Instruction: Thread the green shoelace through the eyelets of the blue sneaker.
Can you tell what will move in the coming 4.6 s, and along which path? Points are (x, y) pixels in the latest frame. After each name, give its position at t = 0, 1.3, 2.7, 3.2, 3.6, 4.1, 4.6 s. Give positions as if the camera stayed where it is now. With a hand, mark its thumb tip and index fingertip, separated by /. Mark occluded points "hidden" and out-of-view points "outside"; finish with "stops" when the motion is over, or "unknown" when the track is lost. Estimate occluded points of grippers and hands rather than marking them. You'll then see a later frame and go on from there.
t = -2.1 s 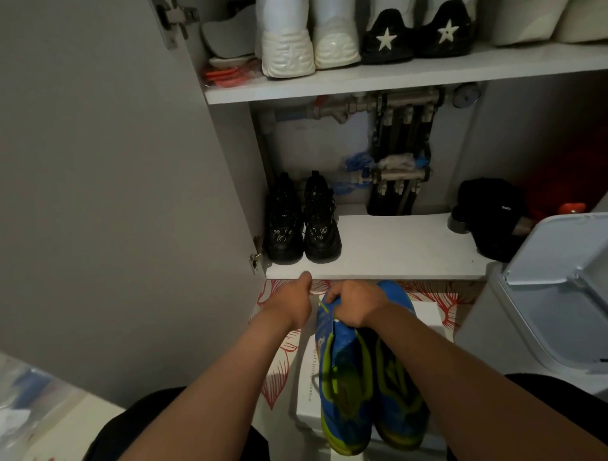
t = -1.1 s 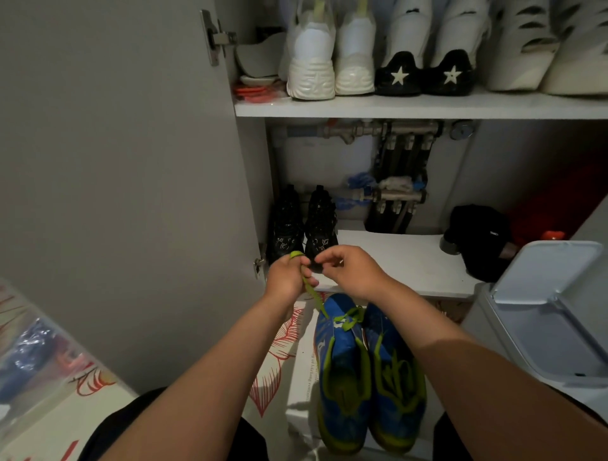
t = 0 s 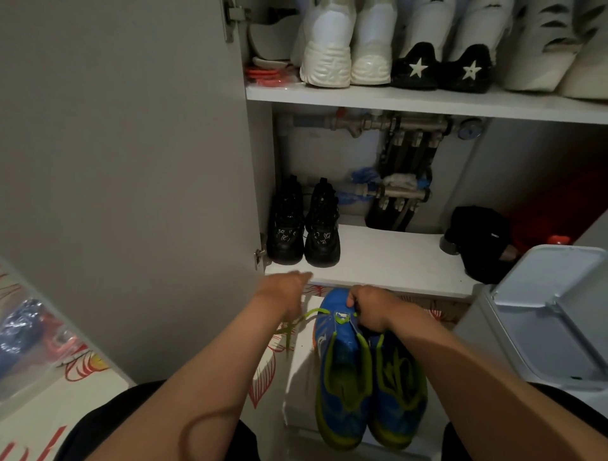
green shoelace: (309, 315) (357, 282) (431, 119) (472, 99) (367, 311) (343, 314) (342, 315)
blue sneaker with green trim: (343, 368) (397, 326) stops
left hand: (296, 302)/(307, 271) (324, 223)/(337, 216) (404, 1)/outside (388, 29)/(408, 9) (316, 263)/(311, 269) (320, 317)/(315, 314) (322, 307)/(317, 316)
right hand: (360, 318)/(350, 306) (351, 258)/(335, 262) outside/(432, 7) outside/(399, 7) (378, 245)/(384, 257) (362, 300)/(367, 299) (360, 306)/(364, 300)

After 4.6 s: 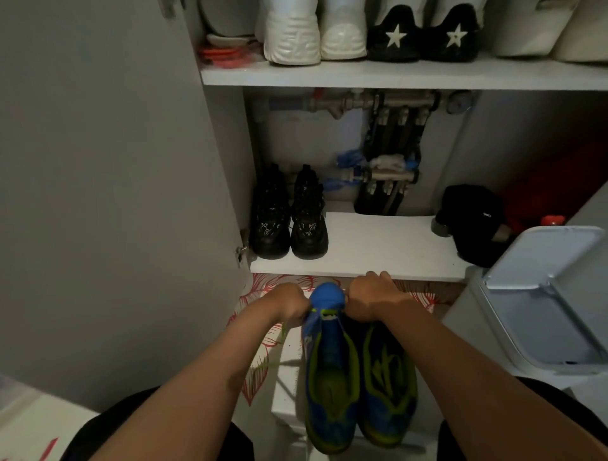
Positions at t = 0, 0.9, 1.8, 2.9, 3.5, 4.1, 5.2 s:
green shoelace: (329, 312) (320, 310) (325, 294) (319, 313) (319, 314) (316, 312) (305, 290)
left hand: (306, 305)/(302, 315) (295, 308)/(278, 294) (319, 289)/(309, 301) (309, 317)/(303, 332) (307, 321)/(309, 333) (306, 320)/(310, 325) (305, 283)/(313, 295)
right hand: (347, 302)/(351, 294) (349, 305)/(348, 301) (333, 297)/(330, 296) (331, 308)/(327, 309) (330, 311)/(331, 319) (326, 309)/(330, 316) (306, 270)/(302, 261)

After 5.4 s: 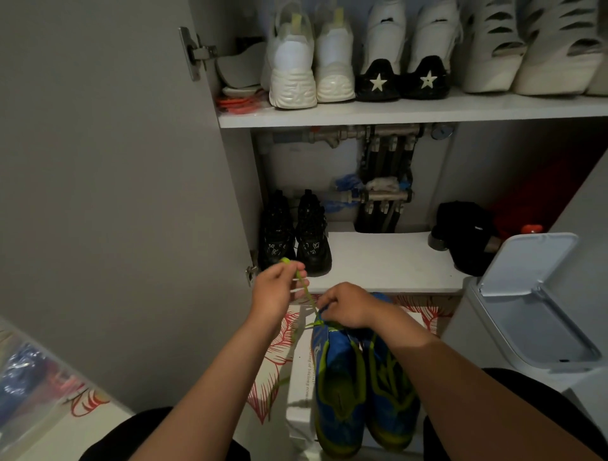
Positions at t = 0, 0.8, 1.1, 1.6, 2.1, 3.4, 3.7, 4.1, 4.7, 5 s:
green shoelace: (311, 302) (314, 305) (310, 303) (303, 330) (323, 324) (315, 312) (322, 301) (316, 312) (323, 275) (327, 301)
left hand: (295, 265)/(305, 268) (309, 279)/(320, 293) (291, 269)/(306, 278) (274, 319)/(273, 315) (320, 325)/(311, 335) (309, 332)/(304, 337) (311, 274)/(316, 263) (314, 254)/(327, 263) (289, 264)/(293, 280) (276, 279)/(277, 275)
right hand: (322, 315)/(317, 309) (311, 272)/(310, 278) (323, 303)/(315, 302) (341, 323)/(338, 323) (341, 320)/(340, 325) (304, 298)/(303, 308) (319, 280)/(317, 276) (335, 272)/(323, 241) (360, 283)/(362, 299) (376, 305)/(378, 319)

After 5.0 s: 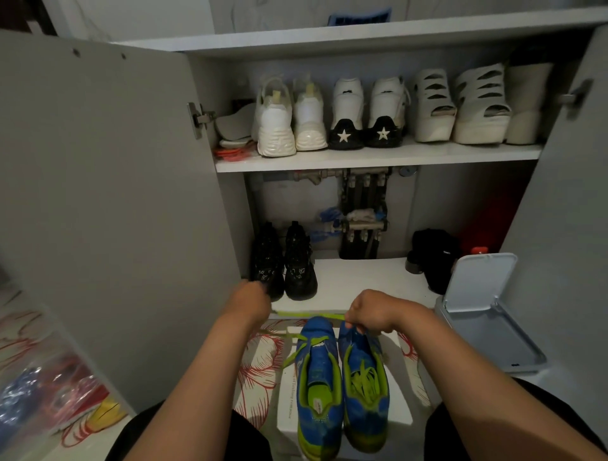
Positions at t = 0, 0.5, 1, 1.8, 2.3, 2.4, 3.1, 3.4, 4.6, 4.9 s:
green shoelace: (306, 316) (316, 313) (313, 334) (317, 339) (323, 338) (324, 338) (327, 338) (328, 340) (334, 320) (335, 304)
left hand: (262, 298)/(264, 295) (300, 306)/(304, 316) (309, 313)/(313, 302) (307, 331)/(305, 338) (316, 337)/(313, 346) (318, 338)/(315, 348) (323, 342)/(323, 346) (320, 349)/(318, 341) (327, 299)/(333, 292) (337, 316)/(336, 323)
right hand: (347, 316)/(349, 329) (329, 310)/(330, 324) (322, 322)/(320, 323) (321, 347)/(338, 342) (338, 346)/(340, 344) (338, 345)/(339, 344) (336, 342)/(336, 347) (344, 324)/(342, 330) (334, 305)/(335, 315) (342, 275)/(339, 286)

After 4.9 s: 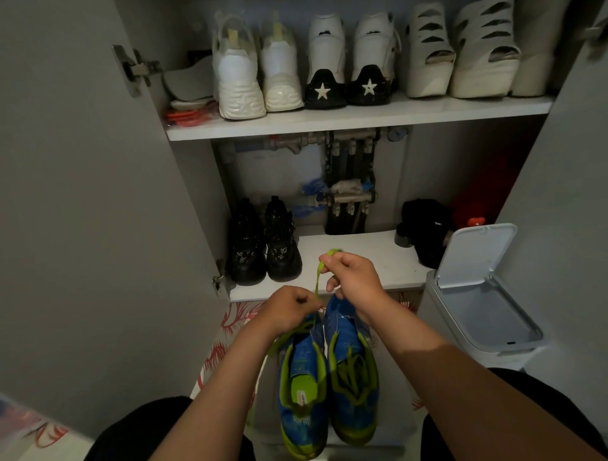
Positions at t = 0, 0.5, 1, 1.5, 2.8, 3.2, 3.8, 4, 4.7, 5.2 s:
green shoelace: (317, 290) (311, 281) (315, 288) (313, 298) (303, 326) (299, 322) (278, 304) (275, 313) (294, 319) (301, 317)
left hand: (320, 303)/(320, 311) (305, 259)/(313, 261) (312, 309)/(324, 305) (315, 286)/(317, 294) (298, 324)/(303, 316) (292, 308)/(297, 309) (244, 307)/(243, 317) (265, 313)/(263, 324) (276, 317)/(274, 326) (280, 316)/(276, 326)
right hand: (324, 257)/(321, 270) (310, 304)/(322, 319) (317, 263)/(308, 273) (319, 293)/(313, 304) (311, 316)/(305, 324) (302, 319)/(307, 322) (316, 303)/(306, 298) (274, 319)/(264, 303) (309, 325)/(295, 292) (333, 316)/(331, 305)

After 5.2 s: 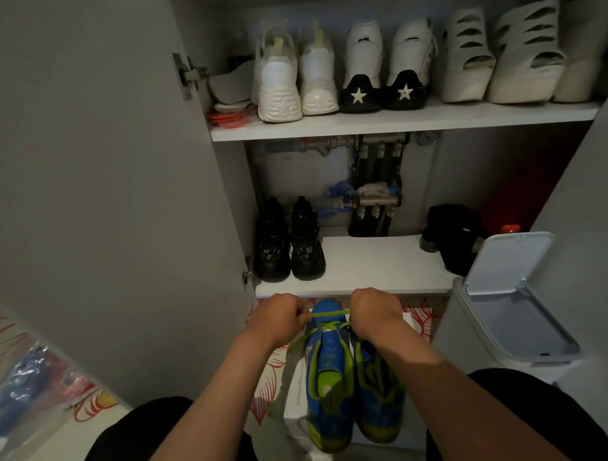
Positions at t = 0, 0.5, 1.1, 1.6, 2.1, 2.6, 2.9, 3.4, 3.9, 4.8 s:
green shoelace: (329, 315) (326, 318) (329, 323) (321, 326) (316, 327) (316, 326) (307, 325) (306, 317) (297, 309) (304, 318)
left hand: (309, 312)/(304, 321) (322, 309)/(314, 313) (324, 310)/(318, 312) (317, 333)/(310, 349) (309, 333)/(306, 348) (308, 331)/(310, 338) (277, 297)/(283, 305) (295, 318)/(299, 309) (283, 285)/(290, 295) (299, 304)/(307, 311)
right hand: (360, 316)/(357, 305) (338, 320)/(323, 311) (320, 313)/(321, 318) (338, 321)/(338, 323) (332, 326)/(334, 330) (326, 328)/(330, 334) (320, 326)/(317, 317) (296, 300)/(304, 312) (305, 327)/(300, 328) (320, 323)/(314, 332)

